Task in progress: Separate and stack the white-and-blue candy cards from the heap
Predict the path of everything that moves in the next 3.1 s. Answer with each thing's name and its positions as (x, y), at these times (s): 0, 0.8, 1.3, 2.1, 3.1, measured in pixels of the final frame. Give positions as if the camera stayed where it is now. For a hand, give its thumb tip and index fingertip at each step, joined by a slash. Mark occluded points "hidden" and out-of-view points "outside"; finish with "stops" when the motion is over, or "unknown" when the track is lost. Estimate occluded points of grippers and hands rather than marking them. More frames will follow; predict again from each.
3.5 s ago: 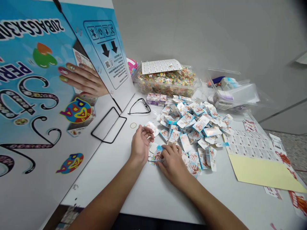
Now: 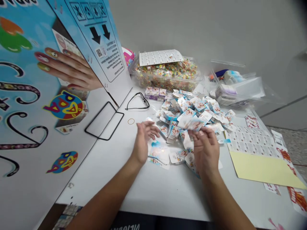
white-and-blue candy card box: (159, 151) (162, 138) (166, 137) (171, 160) (163, 144)
left hand: (138, 122)/(155, 126) (124, 124)/(146, 123) (169, 143)/(175, 142) (176, 168)/(172, 172) (164, 132)/(172, 142)
right hand: (195, 133)/(196, 131) (166, 149)/(170, 145) (173, 152)/(171, 143) (174, 161)/(178, 161) unknown

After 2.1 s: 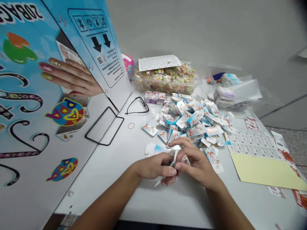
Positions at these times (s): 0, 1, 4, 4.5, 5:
white-and-blue candy card box: (172, 164) (164, 148) (165, 148) (163, 148) (155, 150)
left hand: (177, 173)/(173, 176) (165, 135)/(173, 146) (165, 136)/(173, 145) (162, 137)/(173, 144) (155, 138)/(165, 149)

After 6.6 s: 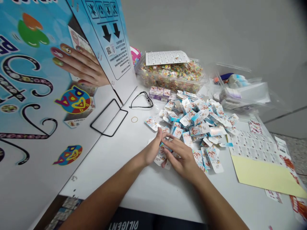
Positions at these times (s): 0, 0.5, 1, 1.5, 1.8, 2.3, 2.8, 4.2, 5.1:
white-and-blue candy card box: hidden hidden hidden hidden hidden hidden (171, 164) (166, 175) (163, 223)
stack of flat white-and-blue candy cards: (165, 159) (165, 159) (165, 159) (167, 156) (168, 160) (167, 163) (158, 161) stops
white-and-blue candy card box: (198, 165) (198, 165) (198, 170) (198, 172) (197, 174) (196, 176) stops
white-and-blue candy card box: (181, 153) (181, 153) (179, 148) (183, 137) (183, 141) (183, 141) hidden hidden hidden
left hand: (160, 128)/(177, 137) (139, 116)/(155, 123) (164, 133)/(164, 135) (171, 172)/(168, 146) (166, 171)/(167, 157) (168, 176)/(177, 150) (135, 173)/(135, 165) (175, 188)/(174, 161) (162, 208)/(169, 218)
right hand: (166, 153)/(160, 141) (206, 128)/(204, 126) (182, 153)/(182, 150) (185, 149)/(186, 147) (184, 153)/(186, 157) (189, 189)/(184, 187) (173, 187)/(170, 180) (168, 191)/(175, 178) (169, 229)/(170, 216)

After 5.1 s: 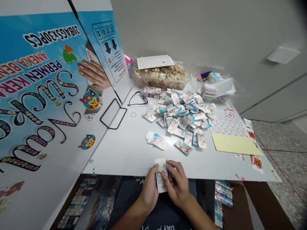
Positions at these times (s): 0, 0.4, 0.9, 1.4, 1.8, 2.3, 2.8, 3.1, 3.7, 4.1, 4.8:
white-and-blue candy card box: (162, 175) (160, 185) (164, 179) (167, 173) hidden hidden hidden hidden hidden hidden hidden
white-and-blue candy card box: (157, 141) (157, 141) (157, 141) (157, 141) (157, 141) (159, 138) (161, 170) (163, 168) (164, 167) (165, 167) (162, 167)
right hand: (166, 177)/(165, 166) (163, 182)/(161, 179) unknown

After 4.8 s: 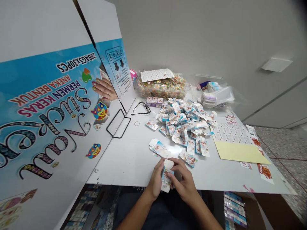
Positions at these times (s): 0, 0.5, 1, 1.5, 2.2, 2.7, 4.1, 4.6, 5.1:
white-and-blue candy card box: (166, 176) (166, 176) (165, 178) (164, 179) (177, 136) stops
white-and-blue candy card box: (159, 148) (159, 148) (159, 148) (159, 148) (159, 148) (162, 144) (162, 171) (162, 169) (164, 176)
left hand: (164, 161)/(171, 159) (158, 159)/(170, 156) (159, 161)/(172, 158) (158, 161)/(173, 159) (151, 155)/(167, 159) (153, 158)/(161, 164) (156, 158)/(168, 152) (158, 156)/(167, 152) (168, 162)/(173, 157)
right hand: (170, 174)/(168, 172) (168, 167)/(168, 165) (169, 171)/(169, 174) (168, 177)/(164, 173) (174, 154)/(175, 156) (164, 154)/(167, 153) (167, 173)/(161, 162) (164, 174)/(163, 160) (168, 170)/(166, 175)

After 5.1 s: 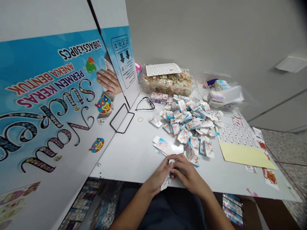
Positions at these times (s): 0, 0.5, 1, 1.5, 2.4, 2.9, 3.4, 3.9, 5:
white-and-blue candy card box: (168, 175) (171, 176) (169, 169) (167, 172) (168, 173) (168, 173) (169, 175) (168, 178) (177, 172)
left hand: (173, 161)/(177, 156) (174, 163)/(179, 158) (168, 155)/(172, 157) (167, 159)/(171, 164) (165, 153)/(175, 154) (165, 155)/(173, 156) (167, 156)/(177, 155) (166, 159)/(176, 158) (181, 179)/(179, 157)
right hand: (172, 169)/(170, 174) (177, 170)/(177, 174) (174, 170)/(173, 158) (168, 169)/(168, 167) (169, 162)/(168, 161) (168, 161)/(166, 162) (170, 160)/(168, 161) (172, 170)/(167, 166) (183, 169)/(182, 167)

